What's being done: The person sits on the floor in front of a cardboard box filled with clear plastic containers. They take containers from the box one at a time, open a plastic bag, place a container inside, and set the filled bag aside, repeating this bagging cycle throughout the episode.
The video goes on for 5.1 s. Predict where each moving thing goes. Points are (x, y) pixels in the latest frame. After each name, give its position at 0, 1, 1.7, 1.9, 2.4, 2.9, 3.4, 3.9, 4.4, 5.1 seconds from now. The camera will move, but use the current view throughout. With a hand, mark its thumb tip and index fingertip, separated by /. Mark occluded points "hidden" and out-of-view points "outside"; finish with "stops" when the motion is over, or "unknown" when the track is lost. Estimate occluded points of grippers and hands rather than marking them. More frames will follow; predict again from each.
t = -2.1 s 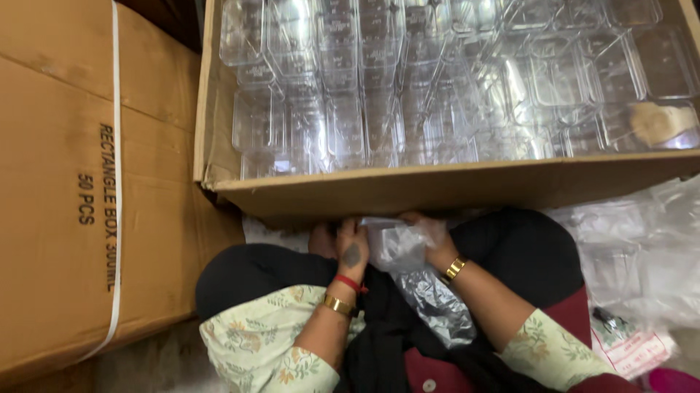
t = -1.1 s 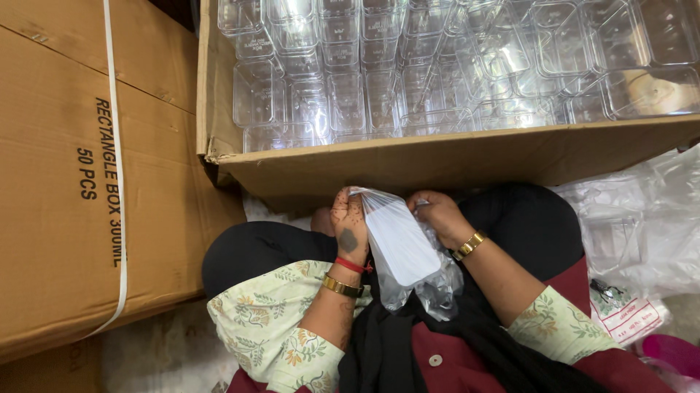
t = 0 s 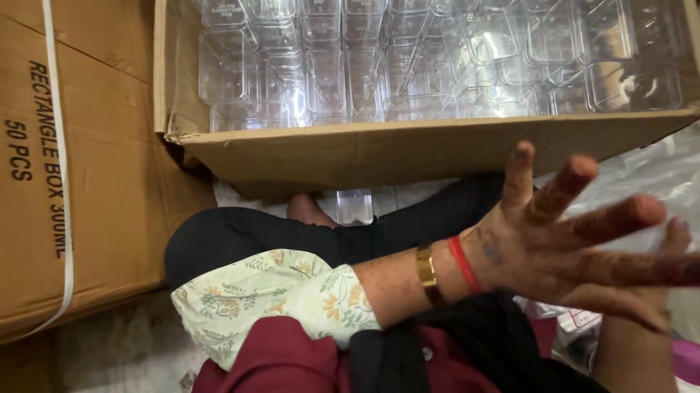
clear plastic bag: hidden (397, 230) (390, 229) (397, 226) (399, 220) (402, 221) (400, 202) (371, 200) (372, 199) (365, 192)
left hand: (628, 335)/(681, 285) (385, 212)/(382, 210) (350, 184)/(354, 186) (364, 194)/(362, 193) (356, 188)/(360, 191) (369, 182)/(374, 182) (347, 167)/(356, 174) (332, 167)/(334, 161) (321, 175)/(321, 172) (341, 167)/(346, 167)
right hand: (683, 239)/(656, 205) (399, 174)/(393, 188) (387, 188)/(380, 196) (389, 185)/(379, 188) (396, 187)/(382, 185) (401, 188)/(394, 188) (415, 163)/(391, 174) (384, 177)/(388, 180) (374, 177)/(369, 173) (365, 164)/(363, 159)

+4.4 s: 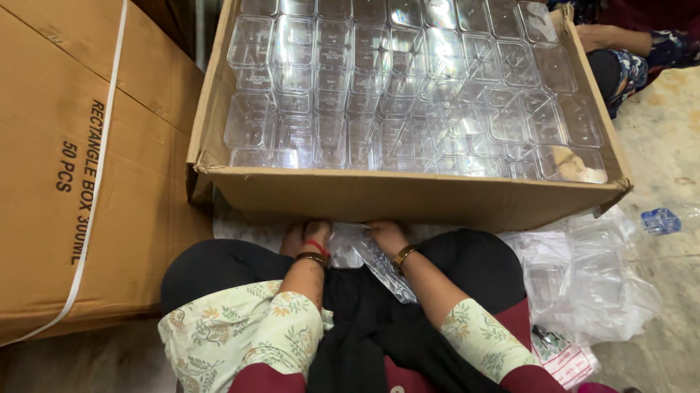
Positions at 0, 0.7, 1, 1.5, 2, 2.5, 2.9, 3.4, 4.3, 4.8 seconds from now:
clear plastic bag: (359, 251) (353, 244) (350, 243) (355, 253) (366, 272) (369, 265) (340, 261) (382, 303) hidden hidden
clear rectangular plastic container: (348, 249) (348, 249) (348, 249) (344, 254) (355, 264) (370, 256) (344, 253) (379, 291) hidden hidden
left hand: (312, 225)/(313, 222) (333, 218)/(337, 219) (332, 214)/(336, 216) (332, 212)/(337, 214) (338, 248)/(342, 241) (340, 239)/(342, 236) (311, 224)/(328, 218) (341, 237)/(345, 251) (349, 221)/(353, 232) (318, 121)/(313, 115)
right hand: (362, 230)/(357, 226) (354, 217)/(353, 213) (353, 217)/(354, 216) (359, 215)/(355, 209) (371, 258)/(368, 251) (382, 244)/(384, 236) (383, 238)/(377, 255) (411, 283)/(385, 276) (626, 262)/(636, 258) (361, 259)/(355, 261)

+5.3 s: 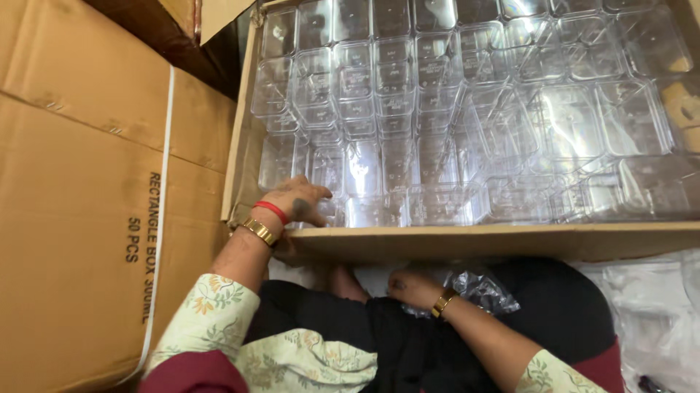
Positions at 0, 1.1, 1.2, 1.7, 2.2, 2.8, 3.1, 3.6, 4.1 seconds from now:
stack of clear plastic containers: hidden (458, 189) (455, 196) (464, 208) (457, 212) (379, 307) (388, 287) (399, 273) (390, 277)
left hand: (325, 230)/(327, 197) (440, 196)/(448, 197) (436, 207)/(445, 204) (450, 203)/(459, 213) (449, 218)/(465, 209) (325, 303)/(382, 228) (386, 280)/(383, 252) (388, 261)/(376, 244) (357, 260)/(349, 247)
right hand: (387, 292)/(391, 288) (381, 297)/(380, 288) (378, 299)/(376, 286) (379, 297)/(379, 279) (384, 291)/(383, 275) (403, 248)/(404, 233) (430, 252)/(429, 262) (408, 266)/(409, 259) (409, 259)/(430, 247)

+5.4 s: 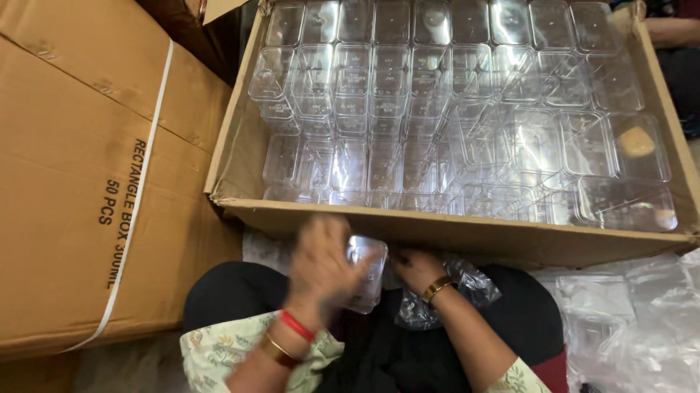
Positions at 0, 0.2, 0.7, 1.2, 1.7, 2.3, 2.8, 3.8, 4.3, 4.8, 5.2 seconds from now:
clear plastic bag: (448, 295) (448, 295) (448, 295) (448, 295) (448, 295) (448, 295) (445, 322) outside outside outside outside
stack of clear plastic containers: (271, 74) (271, 73) (255, 58) (304, 59) (301, 53) (313, 260) (372, 255) (346, 287) stops
left hand: (376, 254)/(339, 232) (296, 93)/(269, 75) (282, 83)/(244, 69) (329, 99)/(280, 67) (326, 100)/(283, 58) (326, 283)/(291, 245) (368, 288)/(333, 260) outside/(413, 378) (386, 377)/(388, 371) (365, 375)/(379, 373) (350, 345)/(356, 343)
right hand: (392, 262)/(394, 257) (387, 267)/(389, 260) (381, 277)/(374, 261) (381, 283)/(376, 264) (379, 281)/(376, 262) (392, 261)/(396, 252) (417, 268)/(406, 253) (477, 385)/(465, 363) outside/(419, 335) outside outside

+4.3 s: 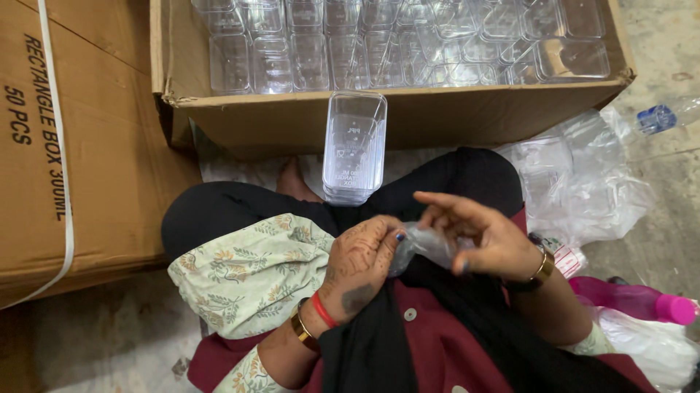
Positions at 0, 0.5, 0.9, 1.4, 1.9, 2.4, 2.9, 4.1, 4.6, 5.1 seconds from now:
clear plastic bag: (424, 247) (410, 258) (394, 253) (358, 244) (367, 167) (360, 166) (374, 168) hidden hidden hidden
clear rectangular plastic container: hidden hidden hidden hidden (352, 131) (356, 153) (366, 160) hidden hidden hidden
red and green printed bag wrapper: (562, 258) (562, 258) (562, 258) (562, 258) (562, 258) (562, 258) (562, 258) (562, 258) (562, 258) (546, 249)
left hand: (399, 232)/(399, 229) (383, 231)/(392, 230) (360, 215)/(364, 215) (311, 201)/(325, 208) (319, 123)/(319, 112) (331, 134)/(336, 110) (329, 131)/(332, 106) (332, 187)/(299, 169) (266, 167)/(222, 150) (275, 203)/(239, 186)
right hand: (453, 266)/(421, 193) (465, 236)/(453, 256) (418, 318)/(402, 246) (405, 250)/(399, 249) (386, 121)/(393, 117) (396, 167)/(393, 144) (381, 136)/(381, 117) (535, 177)/(558, 148) (552, 167)/(585, 144) (506, 246)/(505, 248)

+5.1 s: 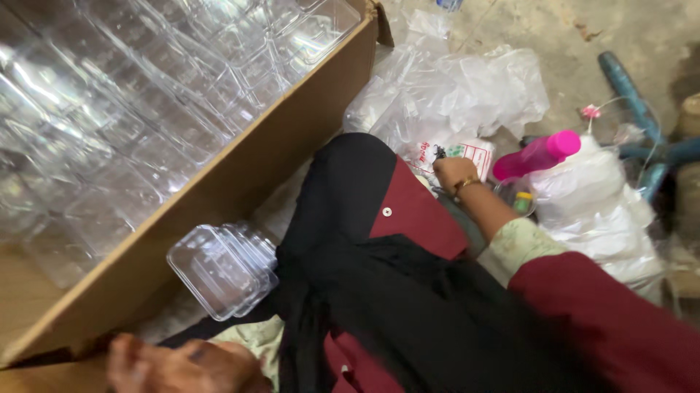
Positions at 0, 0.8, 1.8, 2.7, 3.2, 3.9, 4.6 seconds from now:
red and green printed bag wrapper: (453, 159) (454, 157) (368, 186) (371, 206) (385, 199) (450, 139) (462, 126)
stack of folded white plastic bags: (453, 159) (452, 158) (372, 180) (377, 198) (388, 195) (320, 164) (393, 196)
left hand: (169, 347)/(123, 363) (226, 343)/(190, 350) (340, 229)/(345, 220) (348, 236)/(338, 221) (360, 225)/(354, 216) (369, 223)/(361, 208) (438, 254)/(438, 231)
right hand: (436, 172)/(437, 173) (432, 160)/(434, 159) (381, 233)/(372, 214) (402, 173)/(405, 166) (417, 160)/(417, 165) (460, 128)/(445, 122) (410, 158)/(401, 159)

